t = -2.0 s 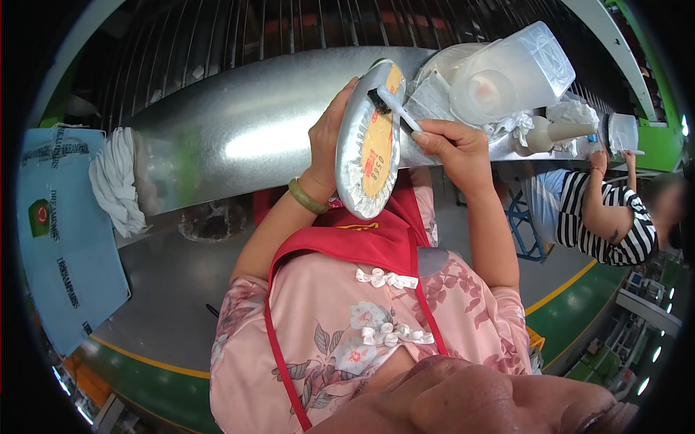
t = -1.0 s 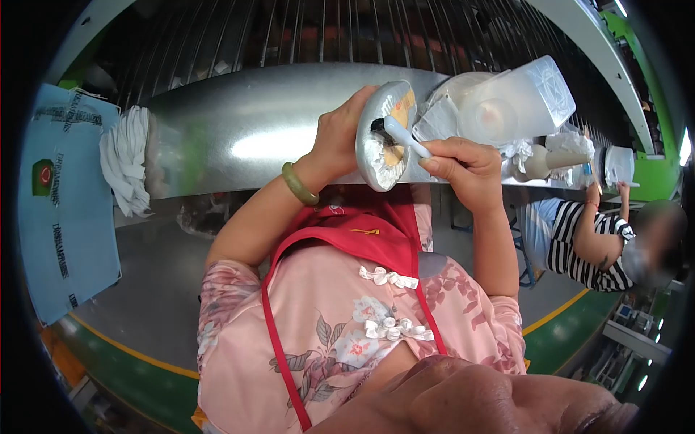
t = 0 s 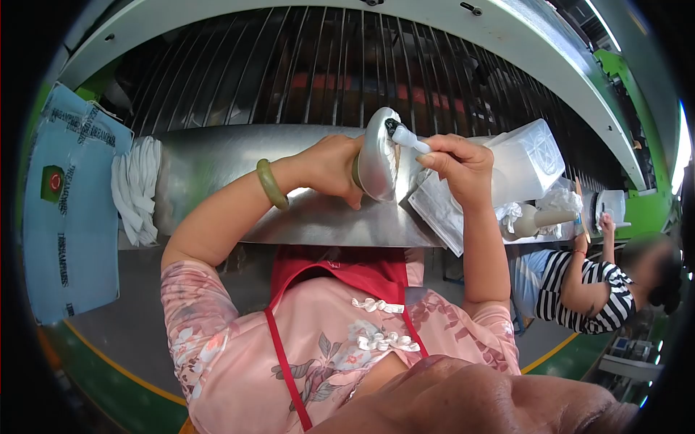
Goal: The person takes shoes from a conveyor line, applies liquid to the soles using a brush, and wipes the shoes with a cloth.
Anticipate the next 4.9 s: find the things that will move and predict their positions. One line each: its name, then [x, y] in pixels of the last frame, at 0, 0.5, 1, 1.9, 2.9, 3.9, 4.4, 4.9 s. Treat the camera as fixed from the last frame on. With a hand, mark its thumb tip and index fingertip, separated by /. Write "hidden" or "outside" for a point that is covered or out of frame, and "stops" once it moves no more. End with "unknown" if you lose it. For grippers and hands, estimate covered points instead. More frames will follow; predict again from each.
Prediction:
silver shoe on a green last: [379, 155] [389, 146] [387, 171] [375, 177] [391, 193] [389, 199] [387, 198] [382, 188]
white toothbrush with black bristles: [413, 142] [420, 103] [426, 125] [417, 165] [434, 151] [427, 166] [420, 175] [414, 198]
left hand: [355, 205]/[380, 159] [378, 194]/[390, 127] [361, 204]/[391, 155] [353, 188]/[381, 153] [367, 207]/[397, 168] [367, 202]/[396, 176] [367, 193]/[394, 175] [363, 187]/[389, 165]
right hand: [420, 158]/[423, 142] [429, 131]/[430, 119] [441, 144]/[443, 131] [431, 184]/[433, 176] [440, 174]/[439, 166] [439, 182]/[441, 174] [432, 187]/[433, 180] [427, 208]/[428, 201]

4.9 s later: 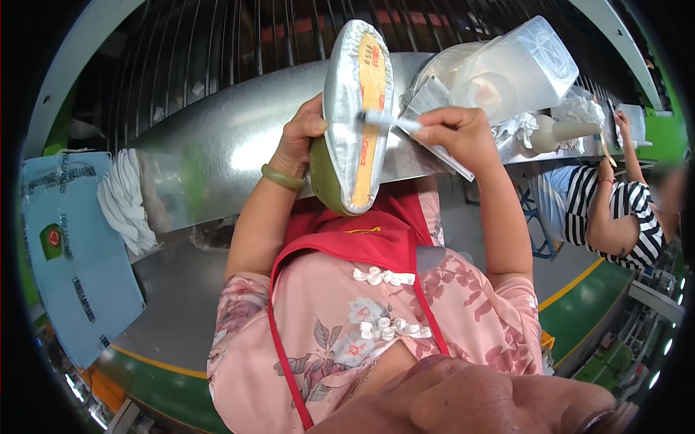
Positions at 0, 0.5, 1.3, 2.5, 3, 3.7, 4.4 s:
silver shoe on a green last: [353, 119] [340, 111] [354, 118] [347, 119] [345, 115] [342, 116] [344, 122]
white toothbrush with black bristles: [397, 123] [384, 126] [389, 85] [384, 137] [389, 153] [381, 163] [385, 166]
left hand: [324, 124]/[358, 90] [311, 115]/[337, 79] [331, 126]/[357, 89] [317, 111]/[344, 85] [316, 107]/[343, 80] [312, 105]/[340, 82] [312, 97]/[342, 88]
right hand: [416, 132]/[416, 123] [403, 148]/[401, 146] [406, 111]/[406, 104] [404, 154]/[406, 144] [408, 166]/[408, 156] [403, 171]/[401, 160] [410, 165]/[408, 153]

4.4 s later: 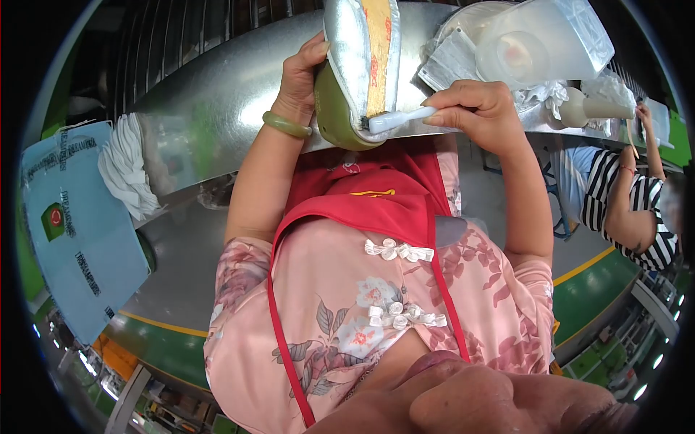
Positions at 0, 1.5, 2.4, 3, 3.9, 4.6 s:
silver shoe on a green last: [358, 67] [355, 67] [346, 52] [360, 48] [362, 55] [352, 54]
white toothbrush with black bristles: [404, 117] [401, 109] [408, 101] [470, 79] [526, 73] [533, 93]
left hand: [322, 40]/[356, 33] [318, 43]/[351, 22] [308, 37]/[342, 24] [340, 68]/[350, 16] [339, 77]/[355, 23] [318, 62]/[336, 28]
right hand: [433, 119]/[432, 105] [428, 112]/[428, 97] [437, 107]/[435, 96] [488, 96]/[458, 105] [532, 95]/[534, 89] [555, 104]/[561, 97]

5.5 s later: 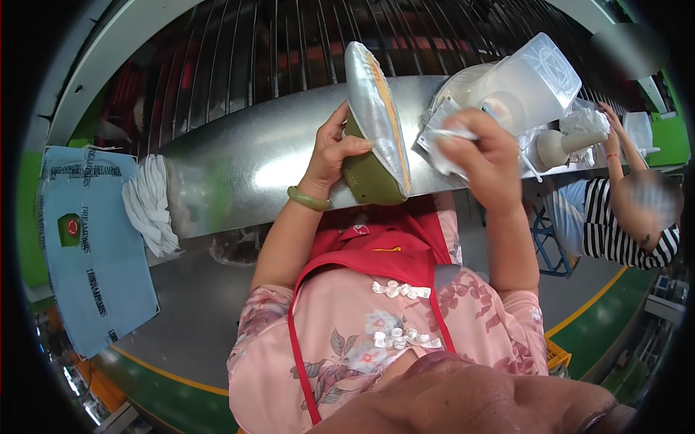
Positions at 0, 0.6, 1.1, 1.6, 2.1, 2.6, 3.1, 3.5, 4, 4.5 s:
silver shoe on a green last: [375, 127] [379, 131] [368, 131] [330, 126] [342, 113] [324, 75] [361, 10] outside hidden hidden
small white wiping cloth: [447, 146] [417, 65] [592, 154] hidden hidden hidden hidden hidden hidden hidden
left hand: [367, 145]/[367, 97] [367, 153]/[371, 101] [350, 157]/[365, 104] [291, 131]/[338, 106] [314, 117]/[326, 95] [312, 85]/[318, 80] [293, 106]/[289, 89] [296, 103]/[290, 87] [293, 105]/[288, 93] [273, 97]/[266, 97]
right hand: [442, 144]/[445, 131] [417, 71]/[418, 56] [596, 157]/[604, 151] [548, 151]/[555, 144] [397, 203]/[404, 150] [374, 82]/[366, 81] [369, 25]/[389, 19] [351, 17]/[366, 7] [335, 24]/[325, 14] [339, 138]/[331, 121]

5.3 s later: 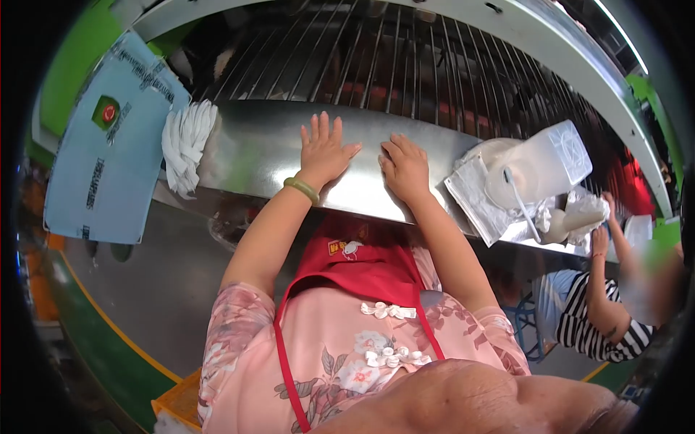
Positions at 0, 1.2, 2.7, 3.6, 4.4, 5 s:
left hand: [357, 144]/[335, 118] [355, 113]/[339, 95] [358, 116]/[340, 99] [351, 113]/[337, 97] [355, 113]/[330, 93] [351, 114]/[329, 96]

